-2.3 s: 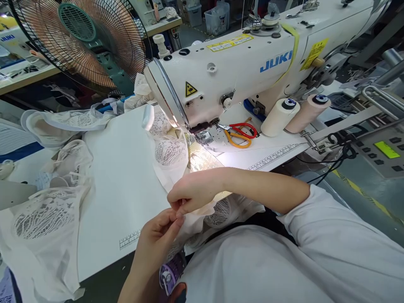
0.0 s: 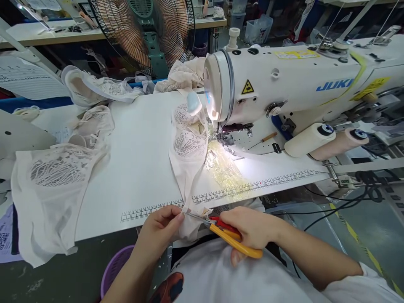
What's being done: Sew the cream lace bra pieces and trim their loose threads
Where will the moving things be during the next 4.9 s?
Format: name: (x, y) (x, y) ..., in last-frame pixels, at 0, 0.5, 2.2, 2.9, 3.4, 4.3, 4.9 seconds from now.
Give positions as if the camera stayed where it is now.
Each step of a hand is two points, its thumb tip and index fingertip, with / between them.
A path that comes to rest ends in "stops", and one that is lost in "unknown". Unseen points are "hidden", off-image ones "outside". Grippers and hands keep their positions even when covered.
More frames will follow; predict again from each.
red and orange handled scissors: (224, 231) (223, 230) (254, 216) (265, 198) (273, 185) (240, 222) (251, 215)
cream lace bra: (191, 226) (191, 226) (197, 237) (174, 230) (183, 215) (210, 235) (196, 234)
left hand: (185, 215)/(185, 221) (187, 216)/(185, 221) (174, 230)/(181, 230) (177, 206)/(173, 217) (187, 192)/(183, 197) (208, 219)/(206, 217) (148, 217)/(151, 222)
right hand: (229, 265)/(233, 233) (224, 263)/(230, 233) (240, 210)/(247, 213) (250, 194)/(255, 195) (259, 185)/(261, 181) (233, 214)/(240, 215) (234, 221)/(249, 212)

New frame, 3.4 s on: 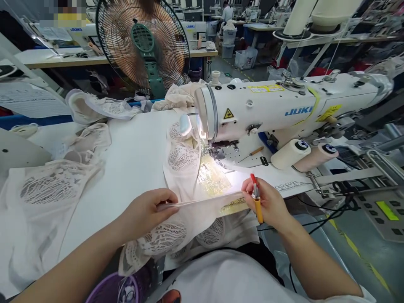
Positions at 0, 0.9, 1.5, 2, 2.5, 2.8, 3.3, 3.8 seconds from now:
red and orange handled scissors: (256, 197) (215, 226) (229, 221) (238, 222) (240, 207) (235, 204) (229, 219) (230, 223)
cream lace bra: (174, 229) (198, 247) (183, 246) (197, 252) (217, 243) (212, 246) (192, 250) (185, 247)
left hand: (178, 206)/(175, 211) (196, 232)/(195, 230) (140, 230)/(142, 235) (175, 212)/(171, 190) (206, 214)/(205, 186) (210, 215)/(212, 211) (202, 214)/(196, 227) (201, 210)/(194, 220)
right hand: (247, 197)/(247, 194) (220, 226)/(225, 226) (221, 233)/(233, 223) (222, 240)/(230, 228) (216, 221)/(223, 209) (209, 222)/(222, 209) (229, 246)/(227, 222) (222, 252)/(234, 226)

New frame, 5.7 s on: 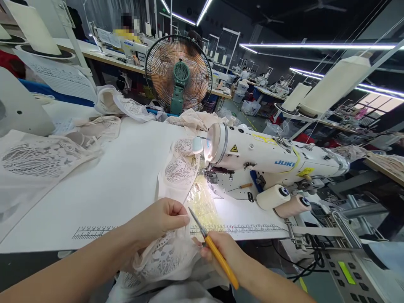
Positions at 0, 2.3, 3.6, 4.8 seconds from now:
red and orange handled scissors: (211, 244) (235, 209) (246, 219) (239, 230)
cream lace bra: (167, 257) (172, 212) (216, 221) (213, 220)
left hand: (194, 220)/(182, 227) (163, 172)/(156, 174) (233, 209)/(229, 212) (225, 207)/(220, 210)
right hand: (198, 246)/(208, 253) (227, 211)/(234, 213) (235, 230)/(246, 222) (228, 237)/(245, 236)

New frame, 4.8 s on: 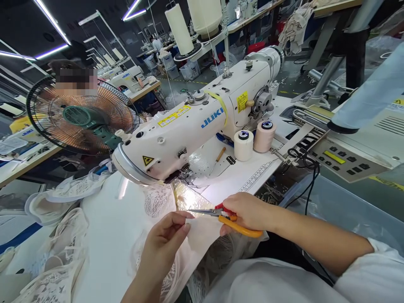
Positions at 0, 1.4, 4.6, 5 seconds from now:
red and orange handled scissors: (225, 218) (309, 228) outside outside
cream lace bra: (180, 252) (213, 278) outside outside
cream lace bra: (158, 202) (158, 202) outside outside
left hand: (188, 224)/(186, 230) outside outside outside
right hand: (220, 235)/(234, 218) (283, 235)/(287, 229) outside outside

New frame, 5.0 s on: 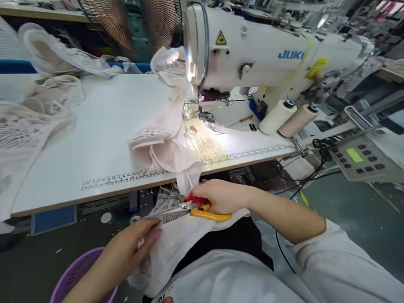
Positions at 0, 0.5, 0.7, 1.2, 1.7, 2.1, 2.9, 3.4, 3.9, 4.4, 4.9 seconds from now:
red and orange handled scissors: (197, 209) (199, 196) (198, 196) (198, 200) (232, 223) (222, 221) (227, 215) (214, 211) (255, 195) (251, 202) (222, 217)
cream lace bra: (177, 240) (199, 230) (197, 232) (199, 235) (189, 235) (190, 234) (189, 232) (198, 237) (192, 216) (207, 217) (196, 226)
left hand: (160, 236)/(162, 228) (194, 214)/(188, 212) (197, 212)/(191, 213) (200, 209)/(196, 203) (187, 209)/(186, 210) (192, 208)/(188, 215) (188, 209)/(186, 212) (197, 215)/(195, 203) (176, 213)/(178, 211) (201, 220)/(201, 222) (168, 226)/(181, 221)
right hand: (201, 212)/(204, 206) (207, 202)/(213, 195) (208, 204)/(213, 197) (207, 202)/(214, 199) (227, 246)/(239, 226) (216, 242)/(226, 228) (211, 225)/(229, 216) (203, 224)/(208, 209) (238, 195)/(242, 188) (239, 202)/(235, 189) (228, 223)/(226, 214)

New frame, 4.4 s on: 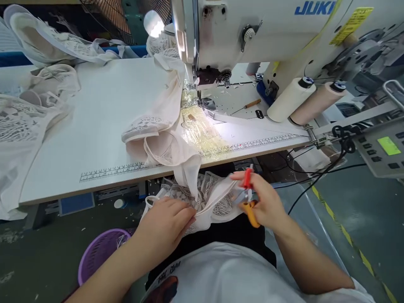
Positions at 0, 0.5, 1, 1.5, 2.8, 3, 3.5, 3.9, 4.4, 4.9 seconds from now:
red and orange handled scissors: (249, 200) (218, 214) (236, 227) (241, 198) (225, 222) (230, 222) (226, 218) (235, 221) (228, 223) (228, 220)
cream lace bra: (199, 215) (187, 223) (195, 227) (214, 230) (194, 218) (193, 231) (185, 219) (180, 222) (192, 235) (189, 234)
left hand: (192, 217)/(195, 218) (159, 222)/(174, 217) (176, 208)/(176, 191) (208, 207)/(212, 187) (193, 194)/(190, 203) (185, 197)/(182, 201) (172, 193)/(162, 194) (164, 196)/(159, 197) (203, 206)/(196, 216) (200, 203)/(195, 211)
right hand: (236, 199)/(232, 185) (224, 220)/(221, 211) (224, 237)/(228, 225) (214, 209)/(221, 200) (211, 231)/(223, 219) (211, 240)/(221, 222) (218, 222)/(226, 218) (231, 225)/(239, 224) (226, 250)/(228, 224) (216, 236)/(232, 222)

